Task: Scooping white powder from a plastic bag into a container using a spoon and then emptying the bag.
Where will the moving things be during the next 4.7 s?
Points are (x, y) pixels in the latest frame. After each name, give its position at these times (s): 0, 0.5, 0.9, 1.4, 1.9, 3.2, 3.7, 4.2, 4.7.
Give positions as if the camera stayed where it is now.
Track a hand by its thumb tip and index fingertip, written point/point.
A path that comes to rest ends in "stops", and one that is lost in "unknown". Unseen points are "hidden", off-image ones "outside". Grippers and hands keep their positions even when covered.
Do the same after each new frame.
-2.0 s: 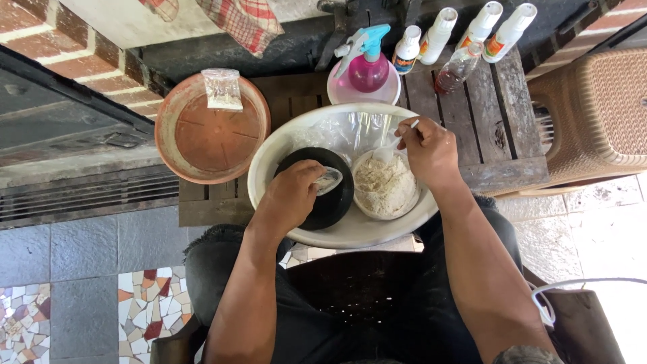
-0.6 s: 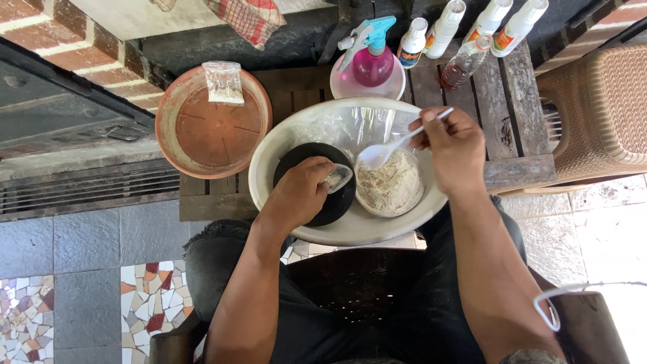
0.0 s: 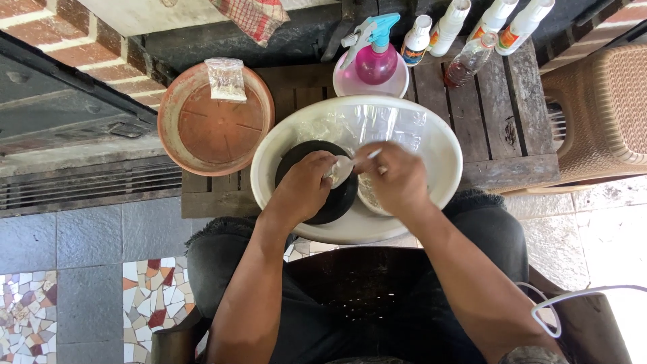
white plastic spoon: (355, 162) (401, 136) (398, 139) (403, 138) (406, 136) (353, 164) (397, 140) stops
right hand: (356, 154)/(360, 162) (416, 122)/(410, 121) (404, 125)/(398, 128) (413, 121)/(407, 123) (422, 119)/(416, 120) (361, 159)/(352, 154) (409, 128)/(402, 124) (414, 124)/(408, 122) (416, 123)/(409, 121)

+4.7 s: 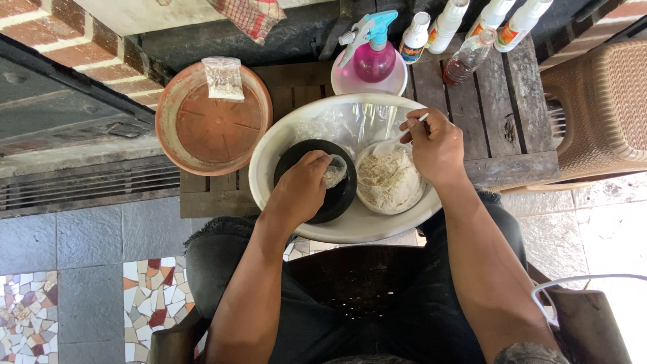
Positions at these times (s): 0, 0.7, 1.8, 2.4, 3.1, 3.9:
white plastic spoon: (399, 136) (400, 136) (404, 134) (411, 134) (347, 168) (402, 138)
right hand: (415, 121)/(409, 118) (416, 120)/(410, 118) (420, 119)/(414, 116) (436, 111)/(429, 110) (351, 161)/(347, 160) (420, 127)/(409, 124)

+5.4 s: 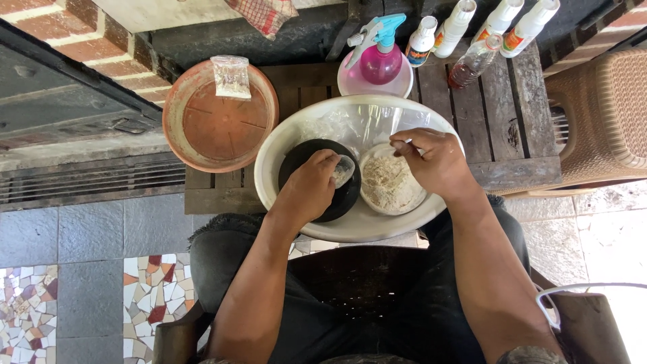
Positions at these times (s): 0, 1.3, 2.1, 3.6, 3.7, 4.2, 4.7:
white plastic spoon: (393, 150) (399, 153) (403, 149) (406, 147) stops
right hand: (393, 144)/(391, 145) (401, 142)/(395, 141) (408, 134)/(403, 132) (410, 130)/(405, 131) (411, 129)/(405, 131) stops

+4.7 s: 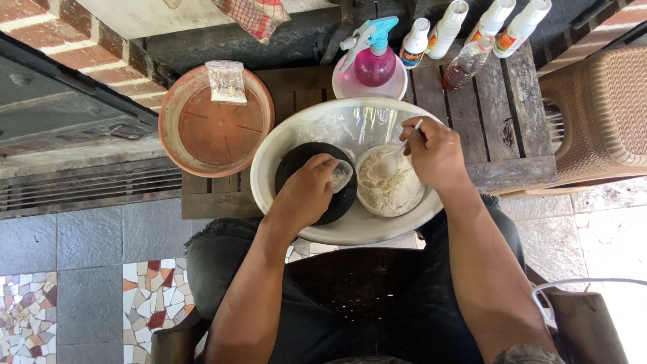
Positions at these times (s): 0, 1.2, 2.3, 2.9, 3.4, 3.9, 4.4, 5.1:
right hand: (410, 130)/(402, 130) (423, 120)/(412, 119) (416, 125)/(410, 124) (398, 134)/(395, 132) (414, 127)/(408, 125) (409, 128)/(404, 126) (410, 130)/(405, 126) (415, 125)/(411, 123)

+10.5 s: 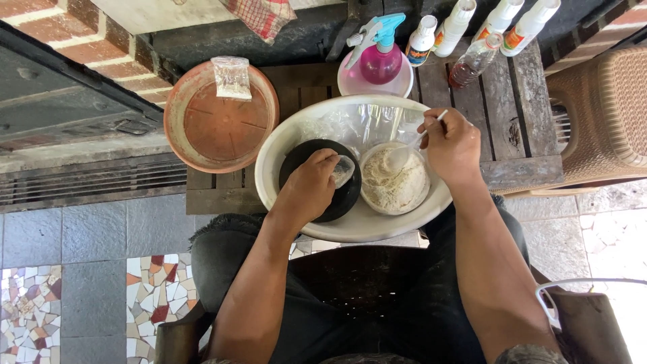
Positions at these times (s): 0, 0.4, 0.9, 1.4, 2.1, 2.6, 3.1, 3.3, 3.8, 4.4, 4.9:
white plastic spoon: (417, 140) (415, 140) (367, 155) (400, 141) (406, 138) (410, 137) (416, 141) (403, 149) (401, 151) (400, 150) (407, 146)
right hand: (434, 119)/(427, 117) (440, 117)/(429, 115) (380, 141)/(378, 138) (419, 126)/(411, 121) (422, 128)/(414, 123) (427, 124)/(419, 120) (434, 125)/(424, 120) (414, 133)/(405, 130) (411, 134)/(401, 130) (406, 133)/(399, 130) (422, 125)/(416, 119)

